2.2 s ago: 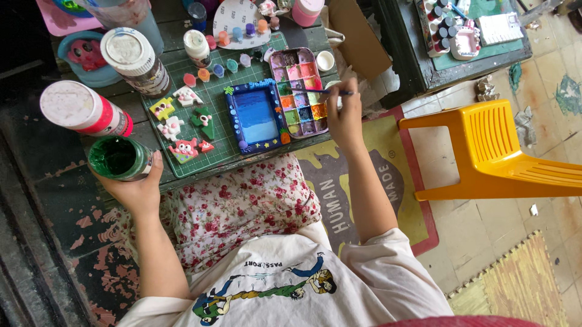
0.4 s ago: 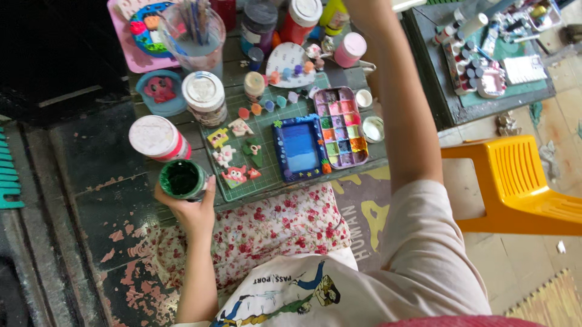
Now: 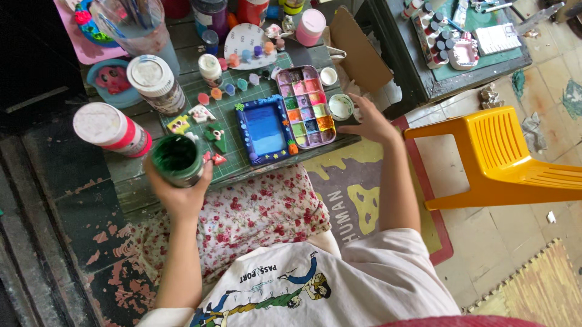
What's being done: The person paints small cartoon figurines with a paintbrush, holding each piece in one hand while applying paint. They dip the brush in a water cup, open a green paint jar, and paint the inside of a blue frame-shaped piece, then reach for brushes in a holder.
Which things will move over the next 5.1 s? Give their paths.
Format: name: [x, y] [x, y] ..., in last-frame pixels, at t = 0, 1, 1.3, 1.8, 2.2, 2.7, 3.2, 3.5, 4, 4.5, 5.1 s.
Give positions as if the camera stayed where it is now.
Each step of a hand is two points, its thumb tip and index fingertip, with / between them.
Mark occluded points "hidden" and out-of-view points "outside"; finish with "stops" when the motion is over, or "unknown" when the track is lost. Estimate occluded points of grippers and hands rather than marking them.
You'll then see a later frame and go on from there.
green paint jar: [179, 161] [256, 161] [250, 169] [227, 214] [214, 229] [209, 170] [165, 193] [141, 191] [137, 190] [129, 176] [132, 172]
white jar lid: [341, 107] [285, 144] [270, 155] [246, 193] [230, 197] [215, 152] [149, 176] [130, 173] [124, 172] [118, 172] [117, 169]
small blue paint bottle: [287, 25] [287, 25] [287, 25] [287, 25] [287, 25] [287, 25] [287, 25] [287, 25] [287, 25] [282, 32] [276, 39]
left hand: [210, 165]/[162, 150] [256, 179]/[246, 139] [257, 186]/[239, 145] [231, 227]/[249, 185] [228, 227]/[243, 198] [225, 193]/[195, 149] [196, 199]/[158, 165] [172, 187]/[128, 173] [178, 194]/[145, 175] [166, 169]/[103, 175] [154, 200]/[100, 216]
right hand: [343, 129]/[352, 97] [293, 167]/[282, 119] [272, 178]/[257, 132] [254, 214]/[223, 172] [236, 208]/[215, 175] [205, 168]/[215, 142] [153, 179]/[160, 150] [118, 185]/[151, 158] [128, 205]/[129, 175] [281, 33]/[281, 30] [273, 4]/outside

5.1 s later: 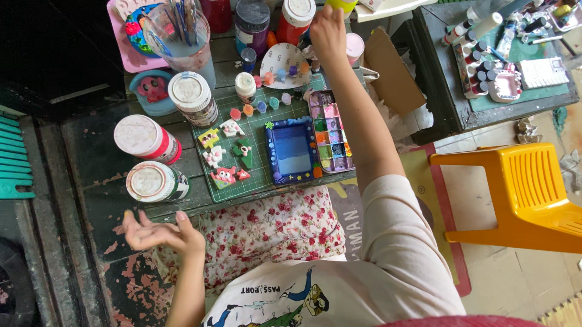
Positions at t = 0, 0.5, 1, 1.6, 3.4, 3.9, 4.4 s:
small blue paint bottle: [313, 58] [316, 97] [306, 241] [305, 221] [244, 125] [241, 126] [245, 131]
small black bottle cap: hidden [328, 73] [325, 135] [321, 219] hidden [362, 132] [362, 132]
left hand: [178, 208]/[127, 219] [264, 193]/[240, 177] [305, 250]/[302, 245] [301, 238]/[293, 234] [262, 131]/[254, 127] [259, 132]/[251, 129] [261, 136]/[254, 131]
right hand: [314, 24]/[316, 17] [320, 95]/[322, 88] [314, 246]/[304, 228] [331, 229]/[318, 208] unknown

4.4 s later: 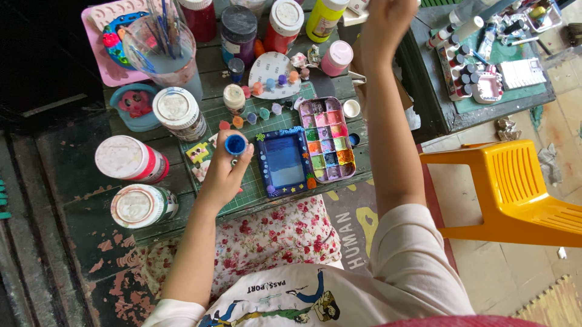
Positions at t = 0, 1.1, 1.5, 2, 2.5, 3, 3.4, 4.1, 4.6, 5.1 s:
blue-handled paintbrush: hidden [322, 51] [349, 59] [347, 194] [340, 177] [360, 156] [353, 149] [336, 144] [343, 143] [337, 143]
small blue paint bottle: [236, 146] [236, 150] [250, 144] [272, 154] [274, 158] [276, 161] [254, 169] [244, 174] stops
left hand: [252, 149]/[245, 144] [253, 152]/[245, 149] [264, 146]/[255, 137] [280, 157]/[271, 139] [282, 160]/[271, 142] [283, 161]/[273, 148] [266, 166]/[256, 159] [255, 172]/[246, 164] stops
right hand: outside/[382, 2] [331, 41]/[329, 45] [398, 58]/[379, 61] [400, 218]/[374, 204] [398, 192]/[375, 186] [401, 152]/[390, 157] [378, 159]/[367, 155] [349, 148]/[341, 147] [362, 148]/[353, 146] [351, 146]/[344, 146]

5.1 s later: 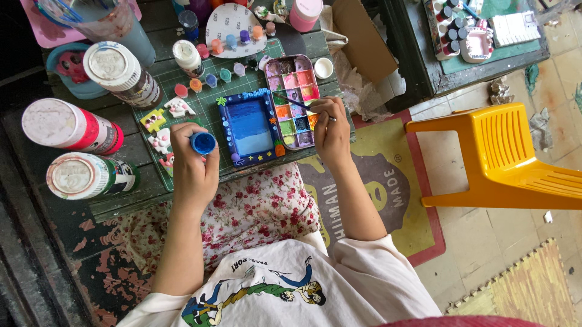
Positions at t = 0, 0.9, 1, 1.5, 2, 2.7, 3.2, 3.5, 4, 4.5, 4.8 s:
blue-handled paintbrush: [306, 106] [308, 101] [304, 106] [307, 104] [310, 104] [360, 152] [306, 171] [309, 176] [305, 173] [342, 126] [362, 137]
small blue paint bottle: [202, 144] [203, 143] [204, 143] [207, 142] [213, 139] [257, 133] stops
left hand: [215, 140]/[202, 132] [216, 140]/[204, 133] [216, 140]/[205, 133] [219, 140]/[208, 133] [224, 136]/[213, 130] [264, 134]/[254, 124] [266, 138]/[253, 125] stops
right hand: [321, 110]/[314, 109] [319, 104]/[312, 104] [321, 104]/[314, 104] [320, 106]/[317, 107] [333, 102]/[324, 101] [397, 157]/[376, 155] [329, 187]/[322, 178] [329, 189]/[322, 182] [316, 181]/[312, 177] [384, 116]/[369, 120] [399, 137]/[378, 138]

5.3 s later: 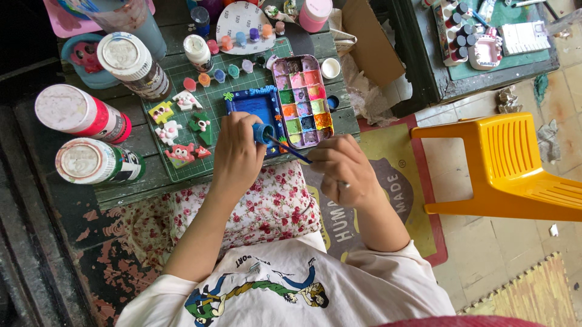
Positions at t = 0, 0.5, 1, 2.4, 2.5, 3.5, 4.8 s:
blue-handled paintbrush: [307, 161] [367, 118] [313, 102] [353, 96] [371, 69] hidden hidden
small blue paint bottle: [263, 134] [240, 136] [227, 139] [212, 138] [208, 137] [200, 106] [267, 147]
small black bottle cap: [333, 103] [333, 103] [333, 103] [333, 103] [333, 103] [333, 103] [282, 143]
left hand: [266, 137]/[257, 122] [251, 135]/[239, 127] [236, 140]/[224, 128] [224, 139]/[211, 129] [220, 138]/[209, 127] [212, 109]/[204, 100] [271, 163]/[256, 146]
right hand: [334, 164]/[325, 165] [388, 118]/[372, 118] [321, 102]/[318, 102] [374, 95]/[364, 96] [397, 79]/[386, 74] unknown

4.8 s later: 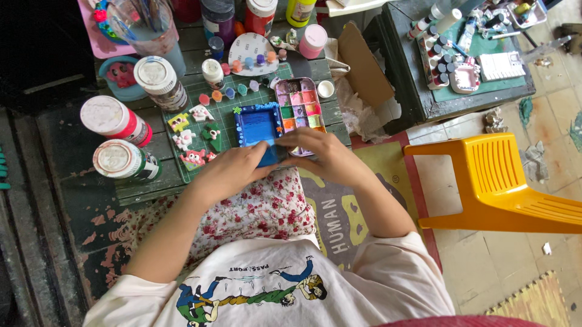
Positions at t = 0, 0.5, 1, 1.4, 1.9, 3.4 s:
small blue paint bottle: [269, 155] [262, 196] [265, 162] [259, 189] [269, 172] hidden
small black bottle cap: [282, 151] [279, 152] [277, 153] [275, 181] [281, 168] hidden
left hand: [272, 169]/[259, 154] [261, 205]/[254, 209] [270, 178]/[270, 161] [266, 194]/[253, 204] [273, 185]/[260, 192] [143, 12]/outside
right hand: [287, 165]/[279, 141] [295, 202]/[271, 193] [284, 168]/[276, 143] [286, 191]/[270, 170] [276, 169]/[278, 161] [198, 45]/[194, 27]

